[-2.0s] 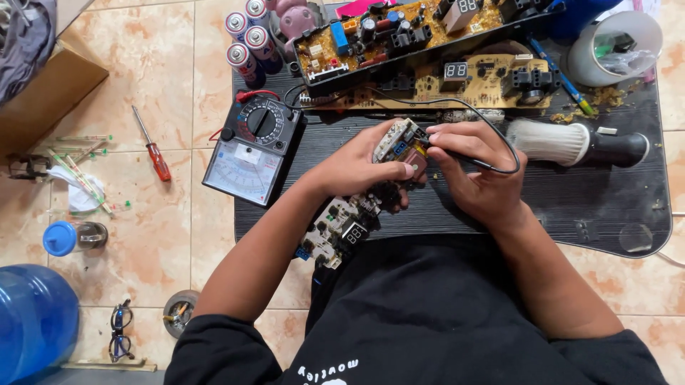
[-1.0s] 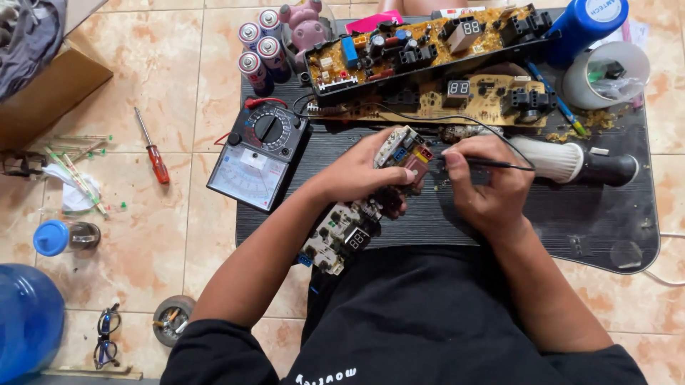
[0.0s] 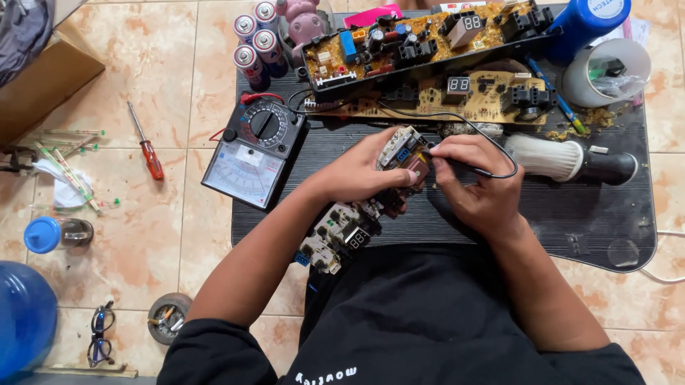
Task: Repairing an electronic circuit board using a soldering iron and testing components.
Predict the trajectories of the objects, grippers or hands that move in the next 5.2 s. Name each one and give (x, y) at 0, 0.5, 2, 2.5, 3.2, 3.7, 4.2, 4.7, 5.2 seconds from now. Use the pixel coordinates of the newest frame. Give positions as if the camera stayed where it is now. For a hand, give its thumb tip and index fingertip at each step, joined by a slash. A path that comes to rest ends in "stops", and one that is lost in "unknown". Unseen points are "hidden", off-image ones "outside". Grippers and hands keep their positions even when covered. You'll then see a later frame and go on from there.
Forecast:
black multimeter probe: (460, 165) (465, 164) (463, 162) (465, 160) (455, 145) (470, 163) (448, 169) (468, 152) (465, 153)
left hand: (412, 180)/(424, 148) (412, 174)/(424, 145) (401, 180)/(408, 144) (413, 183)/(423, 149) (407, 191)/(412, 142) (399, 138)/(413, 138) (396, 136)/(415, 132) stops
right hand: (433, 157)/(436, 153) (438, 153)/(440, 152) (437, 151)/(432, 151) (436, 151)/(434, 151) (433, 146)/(430, 153) (442, 156)/(438, 154) (424, 160)/(425, 156) (442, 144)/(443, 147) (433, 149)/(435, 152)

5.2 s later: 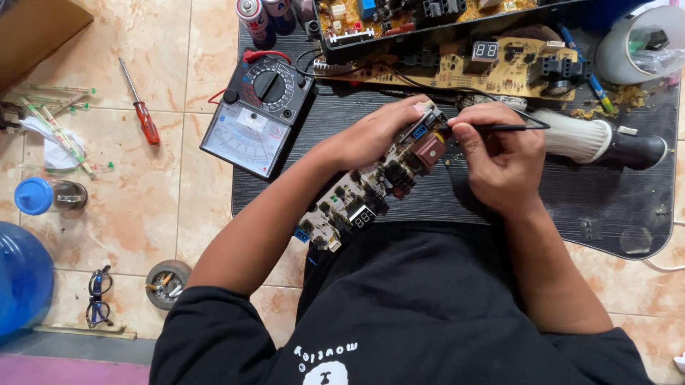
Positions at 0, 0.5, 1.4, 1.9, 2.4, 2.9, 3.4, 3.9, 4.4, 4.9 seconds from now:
left hand: (412, 107)/(429, 104) (414, 108)/(432, 111) (415, 108)/(432, 108) (421, 101)/(429, 99) (422, 106)/(430, 98) (432, 104)/(438, 98) (430, 103)/(440, 100) (412, 115)/(430, 123) (417, 118)/(433, 126) (414, 118)/(432, 129)

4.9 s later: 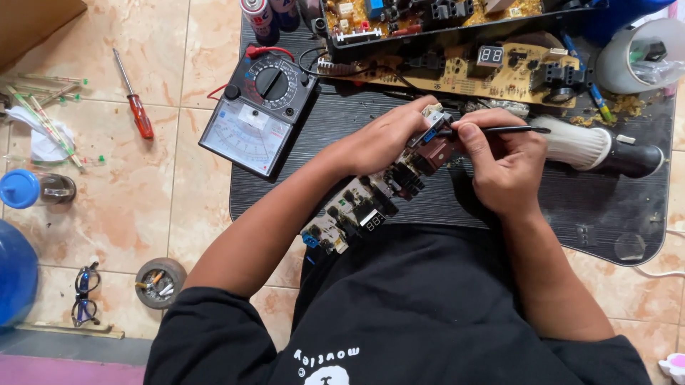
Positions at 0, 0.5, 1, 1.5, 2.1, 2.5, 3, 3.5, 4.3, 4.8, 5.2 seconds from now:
black multimeter probe: (496, 129) (493, 134) (490, 132) (499, 134) (486, 134) (480, 138) (470, 146) (482, 137) (484, 130) stops
left hand: (420, 120)/(436, 132) (419, 114)/(433, 129) (420, 114)/(432, 131) (423, 112)/(430, 134) (421, 113)/(428, 132) (432, 116)/(442, 136) (423, 112)/(430, 127) (423, 114)/(427, 126) (413, 112)/(427, 113) (419, 114)/(441, 119) (407, 112)/(427, 119)
right hand: (464, 120)/(461, 127) (465, 120)/(464, 127) (462, 121)/(459, 129) (472, 120)/(468, 126) (457, 128)/(454, 135) (452, 127)/(451, 132) (442, 133)/(444, 132) (447, 130)/(447, 134) (453, 124)/(452, 128) stops

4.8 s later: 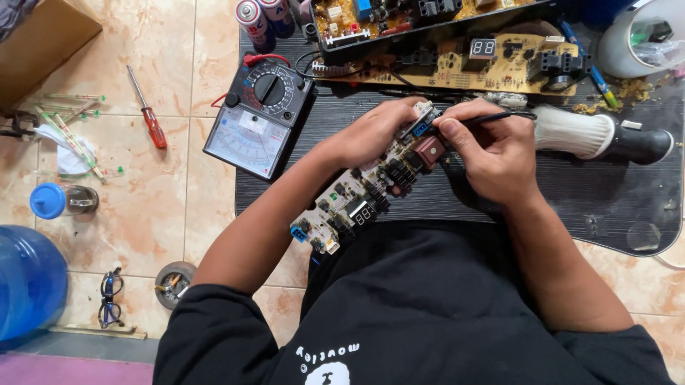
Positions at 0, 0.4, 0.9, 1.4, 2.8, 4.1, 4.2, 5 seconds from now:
long white and green circuit board: (368, 178) (369, 179) (372, 174) (375, 177) (379, 145) (379, 174) stops
black multimeter probe: (475, 120) (477, 118) (498, 116) (491, 131) (552, 103) (490, 120) stops
left hand: (412, 110)/(437, 114) (401, 109)/(424, 115) (403, 99)/(421, 111) (417, 113)/(432, 129) (403, 72)/(411, 56) (422, 116)/(439, 103) (423, 116)/(440, 103) (424, 117)/(444, 109)
right hand: (446, 120)/(444, 125) (448, 120)/(445, 125) (472, 113)/(466, 110) (456, 127)/(454, 128) (542, 97)/(533, 91) (453, 118)/(452, 119) stops

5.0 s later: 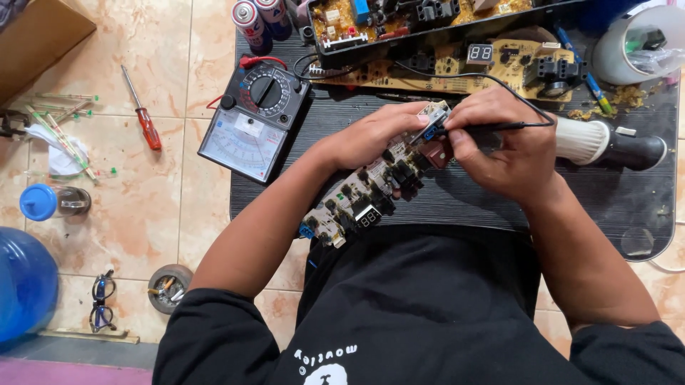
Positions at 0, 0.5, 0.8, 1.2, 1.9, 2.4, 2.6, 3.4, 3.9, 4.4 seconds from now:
black multimeter probe: (487, 127) (490, 113) (491, 111) (502, 113) (478, 133) (486, 119) (492, 117) (500, 117) (498, 123) (516, 110)
left hand: (423, 120)/(443, 112) (427, 119)/(452, 113) (426, 124)/(452, 117) (420, 123)/(447, 114) (423, 120)/(449, 114) (425, 122)/(451, 112) (426, 124)/(453, 114) (428, 119)/(441, 127) (432, 120)/(439, 125) (431, 117)/(429, 118)
right hand: (453, 126)/(449, 125) (456, 117)/(453, 117) (458, 119)/(455, 120) (465, 119)/(462, 119) (445, 130)/(448, 133) (456, 123)/(453, 121) (460, 123)/(455, 123) (466, 123)/(461, 123) (460, 123)/(458, 122) (486, 117)/(480, 119)

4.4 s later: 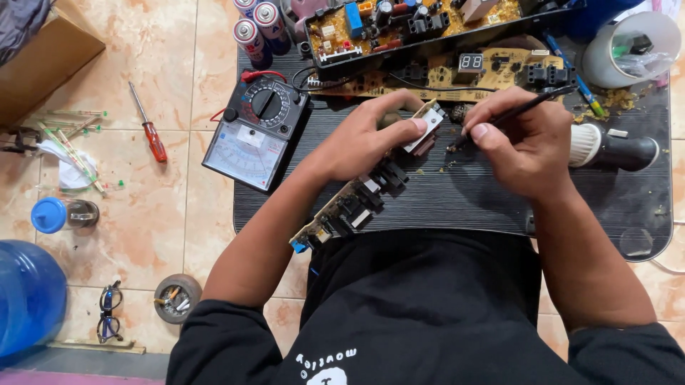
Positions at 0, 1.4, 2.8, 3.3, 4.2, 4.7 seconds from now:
long white and green circuit board: (366, 180) (372, 191) (400, 197) stops
black multimeter probe: (505, 115) (523, 94) (445, 175) (451, 167) (441, 175) (452, 170)
left hand: (423, 124)/(422, 125) (431, 159)/(412, 107) (379, 115)/(410, 129) (380, 121)/(417, 124) (381, 119)/(417, 132) (382, 121)/(420, 123)
right hand: (477, 123)/(472, 125) (517, 84)/(498, 88) (416, 165)/(415, 158) (422, 159)/(417, 158) (411, 162)/(413, 159) (421, 159)/(423, 156)

